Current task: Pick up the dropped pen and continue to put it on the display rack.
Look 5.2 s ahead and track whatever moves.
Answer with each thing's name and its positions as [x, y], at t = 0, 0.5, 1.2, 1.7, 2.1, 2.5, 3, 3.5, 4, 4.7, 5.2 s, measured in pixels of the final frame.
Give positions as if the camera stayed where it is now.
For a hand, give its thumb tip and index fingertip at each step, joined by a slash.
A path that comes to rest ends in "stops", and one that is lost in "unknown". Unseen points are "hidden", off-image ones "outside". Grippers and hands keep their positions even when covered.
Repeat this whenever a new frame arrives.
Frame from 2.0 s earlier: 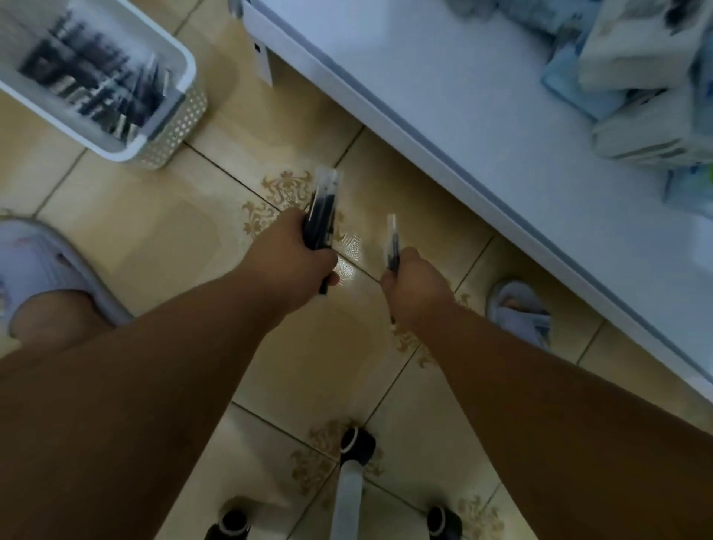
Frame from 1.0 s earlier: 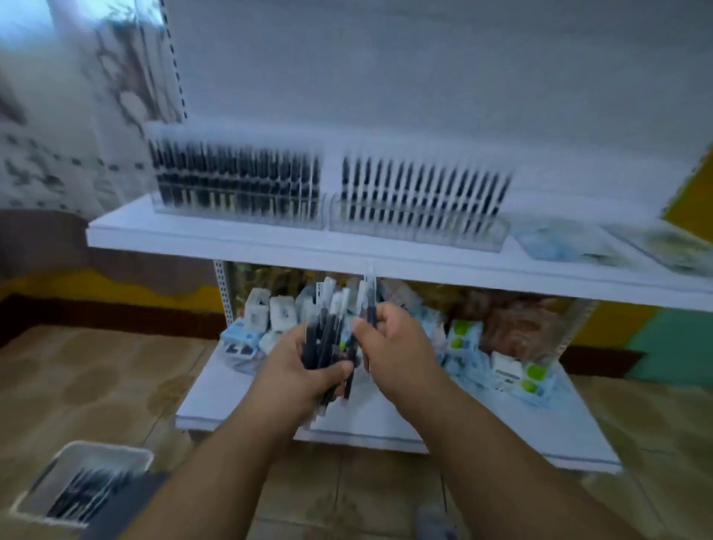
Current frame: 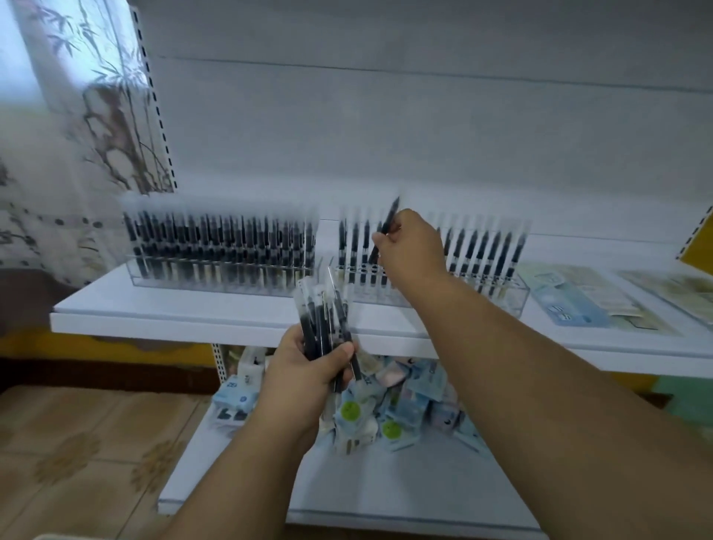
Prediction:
bunch of black pens: [326, 332] [322, 321] [329, 282] [317, 288] [318, 288] [320, 287] [337, 286] [335, 292] [341, 289] [345, 293] [345, 299]
black pen with clear cap: [385, 229] [368, 238] hidden hidden hidden hidden hidden hidden hidden hidden hidden
black pen with clear cap: hidden hidden [366, 266] [385, 227] [380, 252] [380, 253] hidden hidden hidden hidden hidden
black pen with clear cap: hidden hidden hidden hidden hidden hidden [386, 259] [400, 231] hidden hidden hidden
black pen with clear cap: hidden hidden hidden hidden hidden hidden hidden hidden hidden [421, 230] [411, 249]
left hand: [346, 346]/[335, 332] [341, 336]/[331, 323] [357, 293]/[340, 282] [344, 296]/[327, 286] [345, 298]/[331, 288] [347, 297]/[331, 287] [363, 289]/[356, 280] [357, 299]/[350, 290] [364, 294]/[358, 287] [372, 303]/[362, 296] [371, 304]/[361, 298]
right hand: [379, 228]/[388, 233] [367, 254]/[379, 253] [361, 248]/[367, 261] [386, 217]/[389, 233] [379, 247]/[391, 261] [380, 247]/[395, 267] [393, 221]/[385, 236] [404, 204]/[408, 219] [370, 237]/[391, 270] [431, 202]/[429, 212] [415, 232]/[418, 249]

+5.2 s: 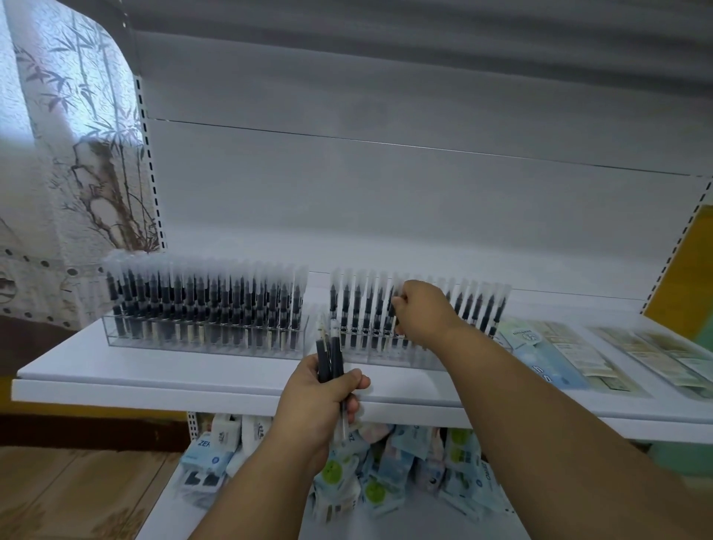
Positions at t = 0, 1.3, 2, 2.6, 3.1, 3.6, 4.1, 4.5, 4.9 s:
bunch of black pens: [331, 365] [350, 350] [342, 350] [342, 353] [346, 351] [347, 350] [347, 354] stops
black pen with clear cap: hidden [408, 314] [413, 291] [403, 317] hidden hidden hidden hidden hidden
black pen with clear cap: hidden hidden hidden hidden hidden [406, 305] [410, 310] [423, 294] [417, 294]
left hand: [357, 371]/[347, 364] [378, 348]/[376, 347] [369, 351]/[366, 344] [367, 354]/[369, 344] [355, 333]/[359, 352] [359, 350]/[361, 354] [360, 338]/[368, 345] [357, 343]/[362, 346] [361, 346]/[366, 347]
right hand: [399, 295]/[403, 313] [434, 290]/[423, 285] [407, 297]/[414, 301] [404, 327]/[413, 332] [395, 305]/[396, 318] [399, 308]/[394, 313] [411, 318]/[412, 316] [415, 310]/[422, 323] [414, 310]/[422, 323]

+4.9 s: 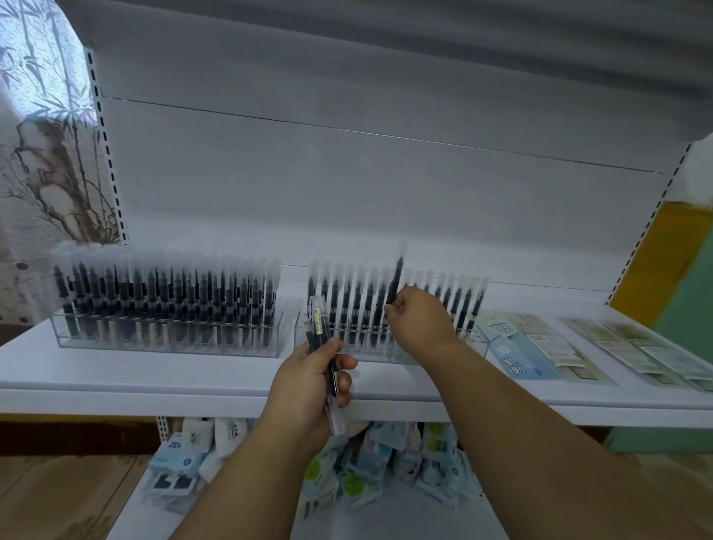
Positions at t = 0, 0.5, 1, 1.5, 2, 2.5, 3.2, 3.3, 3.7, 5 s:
bunch of black pens: [323, 354] [319, 364] [327, 358] [330, 356] [361, 366] [351, 366] [345, 365] [345, 362] [355, 355] [348, 324]
black pen with clear cap: [394, 287] [406, 290] [394, 303] [393, 308] hidden hidden hidden hidden hidden hidden
black pen with clear cap: hidden hidden hidden hidden [371, 352] [417, 290] [405, 308] [405, 311] hidden hidden
black pen with clear cap: hidden hidden hidden hidden hidden hidden hidden hidden [368, 326] [426, 296]
left hand: [337, 342]/[342, 343] [333, 349]/[340, 350] [338, 346]/[345, 347] [343, 344]/[348, 346] [376, 347]/[385, 354] [366, 359]/[371, 362] [358, 354]/[364, 357] [359, 352]/[365, 356] [373, 340]/[383, 344] [359, 312]/[372, 320]
right hand: [392, 304]/[399, 318] [395, 307]/[407, 321] [390, 309]/[401, 322] [393, 308]/[405, 329] [369, 318]/[381, 339] [425, 264]/[427, 276] [407, 287]/[414, 301] [405, 292]/[412, 307] [370, 298]/[382, 327] [429, 280]/[431, 289]

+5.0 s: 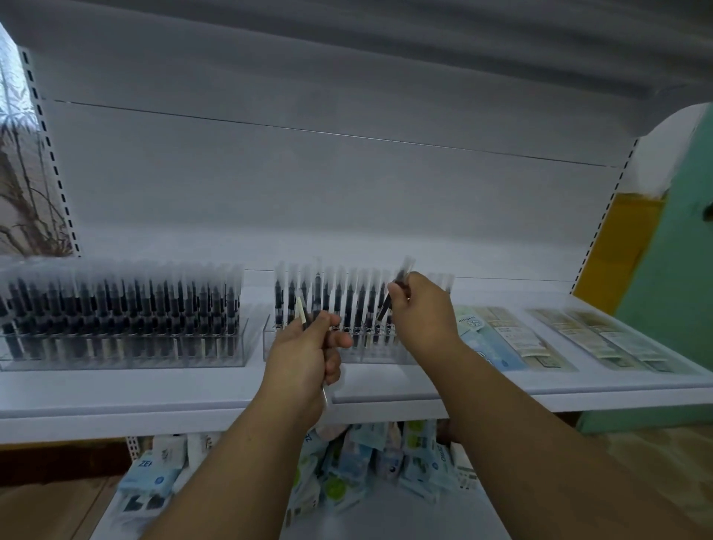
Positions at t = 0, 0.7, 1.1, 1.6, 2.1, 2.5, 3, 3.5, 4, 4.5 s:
bunch of black pens: [313, 328] [318, 334] [330, 345] [347, 343] [343, 341] [338, 345] [361, 348] hidden hidden hidden
black pen with clear cap: [392, 295] [384, 312] hidden hidden hidden hidden hidden hidden hidden hidden
black pen with clear cap: hidden hidden hidden [398, 289] [404, 292] [399, 310] hidden hidden hidden hidden
black pen with clear cap: hidden hidden hidden hidden hidden hidden hidden [396, 320] [427, 293] [415, 302]
left hand: [324, 315]/[338, 323] [330, 323]/[342, 331] [344, 320]/[363, 333] [359, 319]/[379, 335] [356, 320]/[377, 337] [352, 324]/[371, 341] [368, 313]/[379, 314] [380, 320]/[387, 319] [366, 309]/[376, 308] [364, 318]/[371, 315]
right hand: [395, 279]/[398, 288] [384, 301]/[392, 313] [376, 287]/[377, 302] [409, 265]/[405, 281] [413, 270]/[414, 281] [401, 299]/[408, 312] [402, 303]/[397, 294] [409, 313]/[405, 304] [423, 286]/[424, 293] [408, 301]/[420, 318]

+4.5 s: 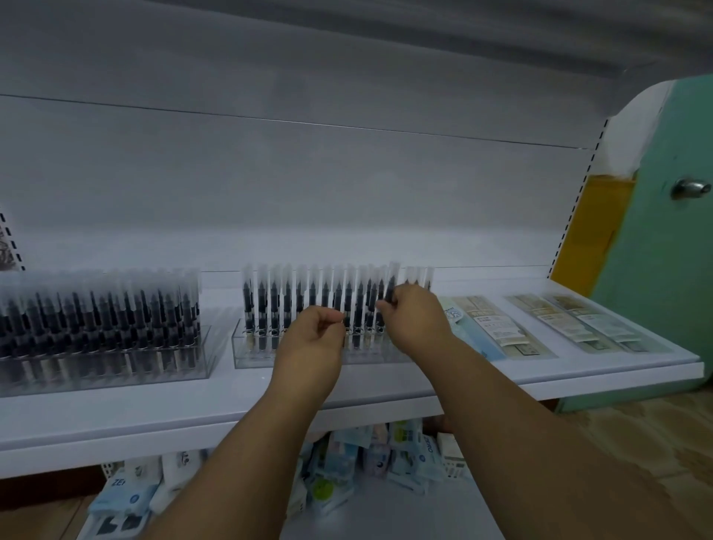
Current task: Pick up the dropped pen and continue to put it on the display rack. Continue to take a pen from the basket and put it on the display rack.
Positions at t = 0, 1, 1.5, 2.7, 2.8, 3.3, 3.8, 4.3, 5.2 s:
black pen with clear cap: [389, 297] [380, 311] hidden hidden hidden hidden hidden hidden hidden
left hand: [333, 319]/[341, 315] [335, 331]/[334, 320] [285, 360]/[287, 337] outside outside outside outside outside outside
right hand: [381, 296]/[395, 314] [371, 315]/[387, 315] [318, 326]/[329, 329] outside outside outside outside outside outside

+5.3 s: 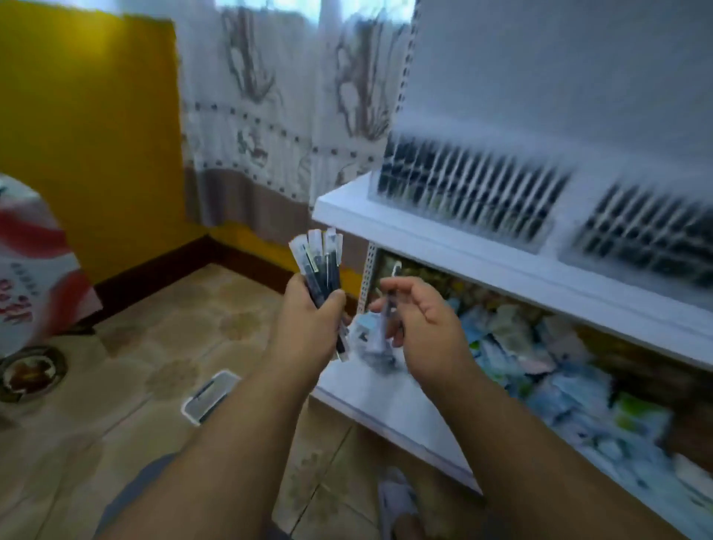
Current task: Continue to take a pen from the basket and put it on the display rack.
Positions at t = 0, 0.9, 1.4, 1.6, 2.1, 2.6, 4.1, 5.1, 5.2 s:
bunch of black pens: [323, 284] outside outside outside outside outside outside outside outside
black pen with clear cap: [390, 303] outside outside outside outside hidden hidden hidden hidden
left hand: [339, 288]/[331, 278] outside outside outside outside outside outside outside outside
right hand: [400, 297]/[380, 291] outside outside outside outside outside outside outside outside

